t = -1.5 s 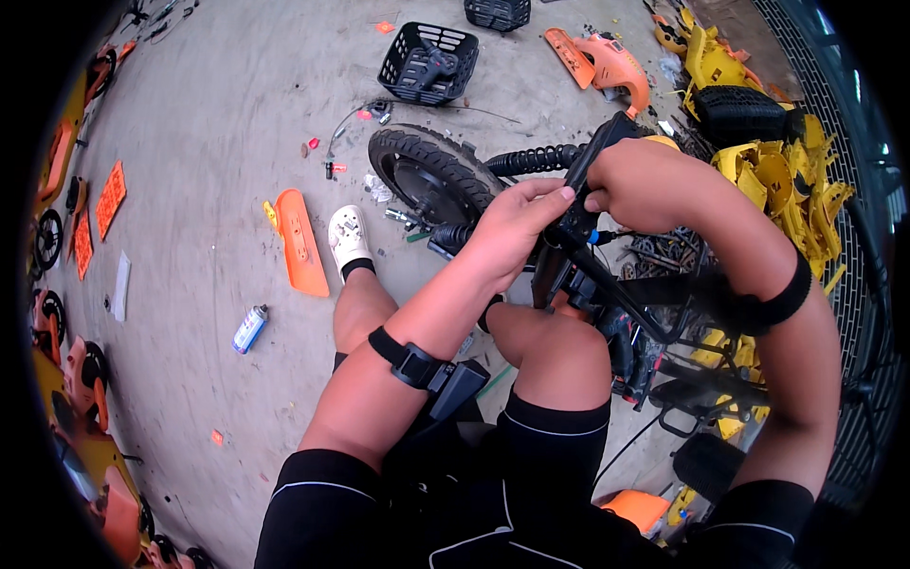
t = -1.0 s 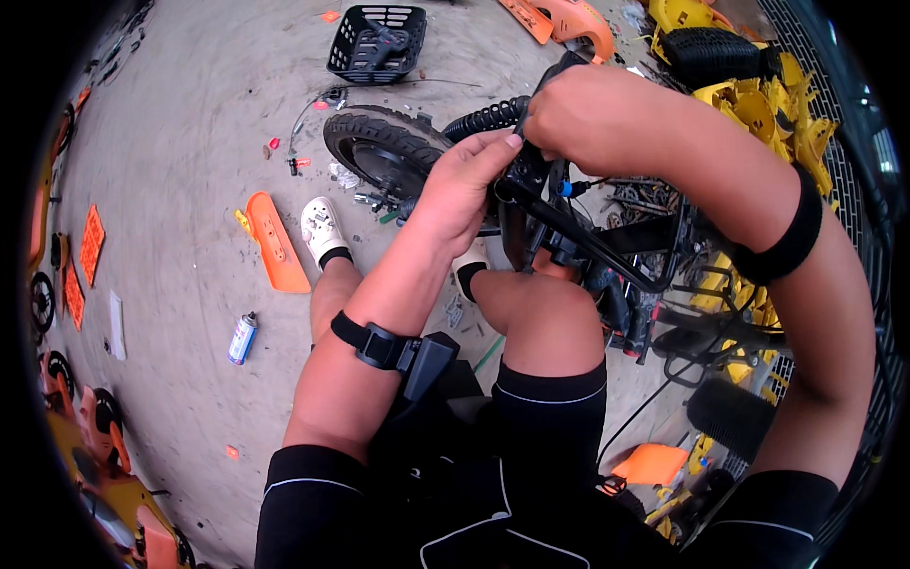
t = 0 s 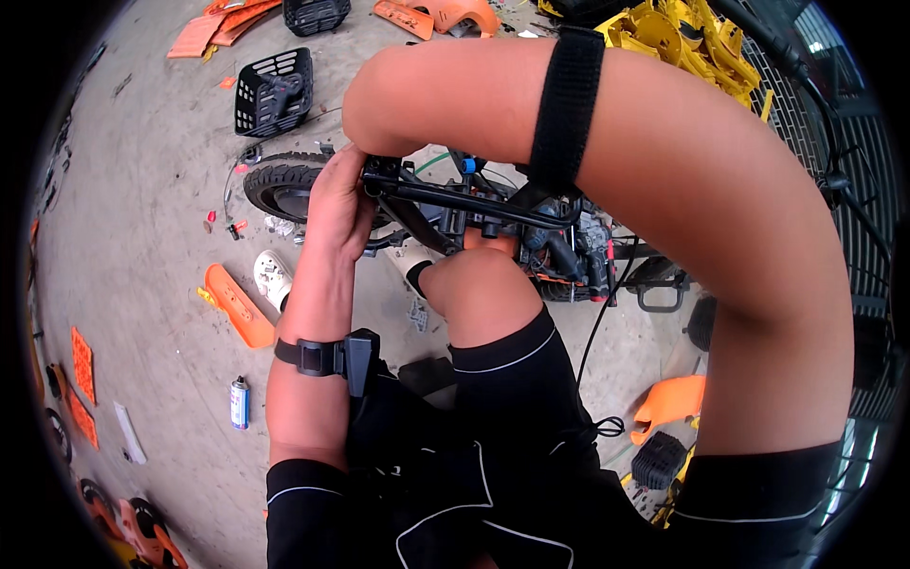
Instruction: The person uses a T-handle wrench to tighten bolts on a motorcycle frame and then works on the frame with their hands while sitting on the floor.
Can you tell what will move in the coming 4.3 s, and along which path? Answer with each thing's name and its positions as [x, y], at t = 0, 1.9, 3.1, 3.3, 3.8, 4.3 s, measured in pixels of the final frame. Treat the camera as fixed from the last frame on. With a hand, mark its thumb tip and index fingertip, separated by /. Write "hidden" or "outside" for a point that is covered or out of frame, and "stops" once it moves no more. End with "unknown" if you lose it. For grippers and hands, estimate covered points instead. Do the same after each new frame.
metal T-handle wrench: hidden [577, 230] [585, 5] [559, 10] outside outside
left hand: [359, 142]/[378, 136] [368, 153]/[374, 133] [387, 155]/[387, 132] [387, 155]/[389, 128] [400, 162]/[389, 127] [402, 159]/[389, 127]
right hand: [413, 131]/[412, 128] [580, 268]/[579, 269] [530, 47]/[513, 43] [491, 64]/[474, 61] [416, 65]/[401, 66] [420, 65]/[403, 62]

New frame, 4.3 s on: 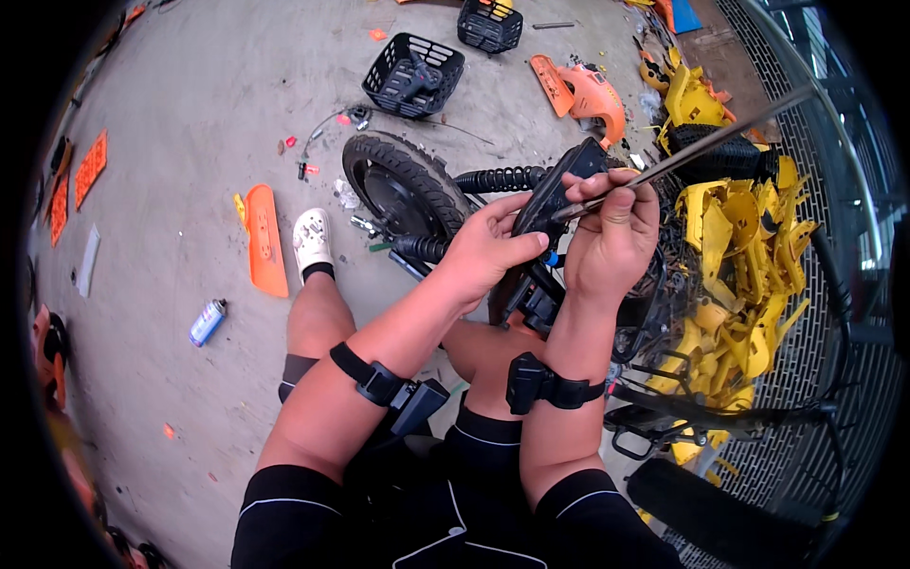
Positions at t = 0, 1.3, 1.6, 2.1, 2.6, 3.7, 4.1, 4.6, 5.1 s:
metal T-handle wrench: [685, 156] [694, 184] [688, 187] [691, 184] [696, 190] [696, 204] [690, 213] [688, 210] [695, 216]
right hand: [630, 191]/[615, 174] [637, 182]/[639, 168] [647, 193]/[656, 170] [634, 191]/[638, 174] [642, 185]/[645, 173] [655, 207]/[650, 172] [765, 230]/[742, 176] [779, 226]/[747, 199] [772, 227]/[759, 211]

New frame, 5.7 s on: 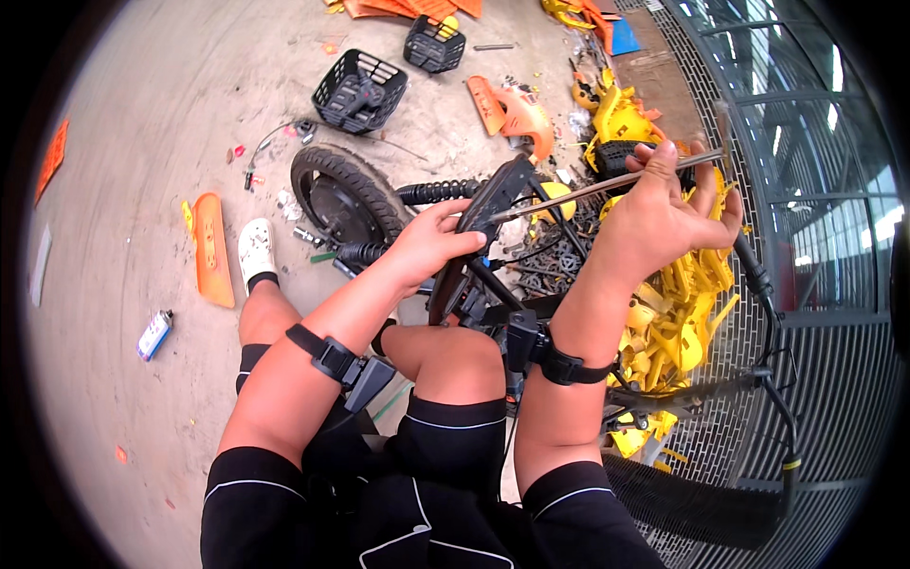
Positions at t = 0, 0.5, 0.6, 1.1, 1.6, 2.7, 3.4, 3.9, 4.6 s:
metal T-handle wrench: [619, 182] [617, 205] [614, 206] [621, 213] [618, 205] [617, 192] [566, 313] [478, 422] [633, 512]
left hand: [482, 238]/[475, 207] [483, 240]/[476, 208] [482, 238]/[474, 207] [481, 237]/[476, 208] [484, 237]/[475, 207] [484, 239]/[476, 208] [484, 238]/[478, 209] [482, 239]/[472, 208] [441, 500]/[463, 472]
right hand: [669, 147]/[726, 178] [717, 131]/[729, 167] [747, 146]/[722, 172] [779, 237]/[734, 217] [758, 188]/[735, 131] [767, 191]/[733, 197] [584, 184]/[554, 162] [464, 467]/[412, 446] outside

